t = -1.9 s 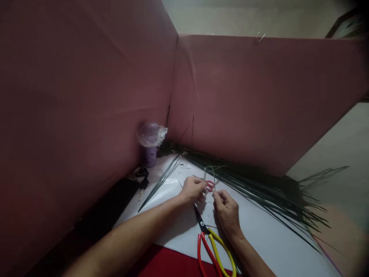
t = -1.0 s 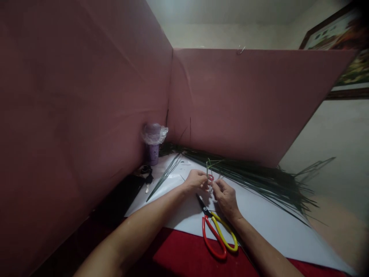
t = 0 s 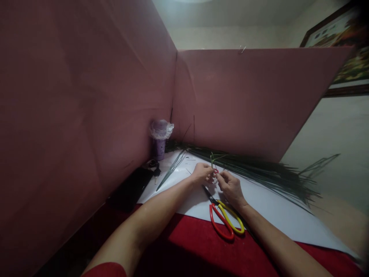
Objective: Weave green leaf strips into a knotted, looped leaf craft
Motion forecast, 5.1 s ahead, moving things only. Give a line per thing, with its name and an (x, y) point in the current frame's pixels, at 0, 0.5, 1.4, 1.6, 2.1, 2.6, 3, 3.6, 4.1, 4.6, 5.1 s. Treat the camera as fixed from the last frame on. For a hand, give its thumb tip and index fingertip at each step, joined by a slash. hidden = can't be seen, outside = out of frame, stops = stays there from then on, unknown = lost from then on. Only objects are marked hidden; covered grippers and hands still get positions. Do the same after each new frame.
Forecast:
left hand: (213, 173)/(215, 174) (215, 172)/(214, 174) (216, 173)/(216, 172) (217, 173)/(216, 172) (215, 172)/(215, 170) (217, 170)/(216, 169) (215, 168)/(215, 168) (213, 164)/(213, 166) (212, 167)/(213, 164) (215, 165)/(214, 163) (216, 164)/(214, 163)
right hand: (216, 174)/(218, 181) (215, 175)/(217, 181) (216, 173)/(219, 176) (216, 174)/(219, 177) (215, 173)/(219, 176) (217, 171)/(218, 174) (217, 171)/(216, 173) (215, 173)/(214, 174) (215, 174)/(216, 179) (217, 172)/(219, 179) (217, 172)/(220, 178)

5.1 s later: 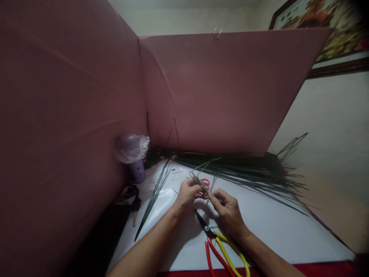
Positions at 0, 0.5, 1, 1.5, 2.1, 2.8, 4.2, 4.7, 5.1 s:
right hand: (209, 196)/(213, 203) (210, 196)/(213, 202) (209, 195)/(214, 203) (209, 195)/(213, 203) (209, 195)/(213, 204) (210, 195)/(214, 203) (208, 197)/(212, 205) (206, 198)/(203, 201) (208, 197)/(207, 203)

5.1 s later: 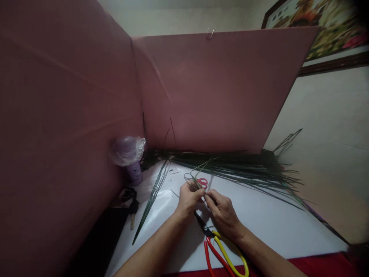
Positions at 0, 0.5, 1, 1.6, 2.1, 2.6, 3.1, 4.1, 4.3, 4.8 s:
woven green leaf strip craft: (197, 183) (201, 182) (201, 181) (201, 182) (201, 182) (201, 182) (199, 181) (212, 187) (213, 188) (215, 190)
left hand: (208, 190)/(201, 188) (208, 188)/(206, 185) (208, 190)/(207, 186) (207, 187)/(205, 189) (206, 185)/(204, 189) (207, 185)/(205, 189) (205, 184)/(203, 186) (217, 197)/(213, 200) (219, 199)/(214, 202) (220, 201)/(216, 204)
right hand: (206, 196)/(205, 203) (206, 193)/(209, 200) (208, 191)/(210, 199) (207, 192)/(209, 200) (207, 193)/(209, 201) (206, 191)/(209, 201) (205, 193)/(208, 202) (213, 183)/(214, 189) (215, 180)/(217, 187) (218, 178)/(221, 185)

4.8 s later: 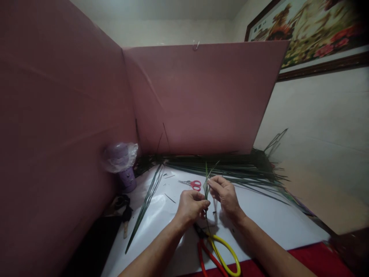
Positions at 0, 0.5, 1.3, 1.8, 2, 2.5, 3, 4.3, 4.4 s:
woven green leaf strip craft: (206, 192) (204, 190) (198, 187) (194, 186) stops
left hand: (211, 202)/(208, 205) (208, 199)/(205, 202) (202, 193)/(200, 197) (198, 191)/(195, 193) (199, 191)/(197, 194) (200, 190)/(196, 194) (200, 192)/(198, 195) (198, 186)/(195, 193) (200, 187)/(196, 194)
right hand: (208, 180)/(212, 186) (205, 183)/(208, 188) (204, 186)/(204, 194) (194, 200)/(193, 199) (196, 200)/(196, 205) (197, 196)/(198, 204) (197, 195)/(199, 203) (196, 202)/(198, 209) (197, 199)/(199, 203)

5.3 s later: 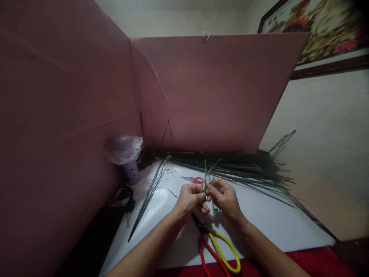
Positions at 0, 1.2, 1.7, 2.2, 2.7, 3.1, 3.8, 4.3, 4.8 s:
left hand: (212, 193)/(207, 195) (206, 194)/(207, 197) (203, 189)/(204, 192) (202, 187)/(204, 191) (204, 193)/(207, 196) (203, 196)/(206, 199) (209, 198)/(209, 201) (213, 194)/(210, 199) (213, 196)/(212, 198)
right hand: (207, 184)/(212, 189) (215, 175)/(216, 173) (233, 216)/(231, 220) (214, 190)/(213, 189) (222, 186)/(217, 185) (226, 188)/(219, 192) (220, 186)/(221, 191) (209, 183)/(220, 186) (205, 185)/(215, 186)

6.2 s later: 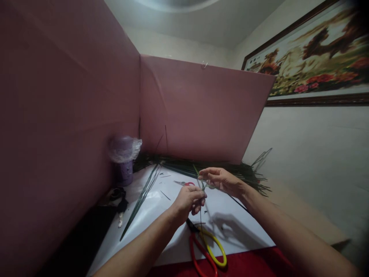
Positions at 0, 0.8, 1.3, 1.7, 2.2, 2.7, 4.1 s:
right hand: (207, 175)/(201, 173) (206, 175)/(205, 175) (208, 175)/(203, 174) (207, 178)/(201, 174) (205, 179)/(202, 177) (205, 175)/(204, 177) (218, 185)/(212, 188)

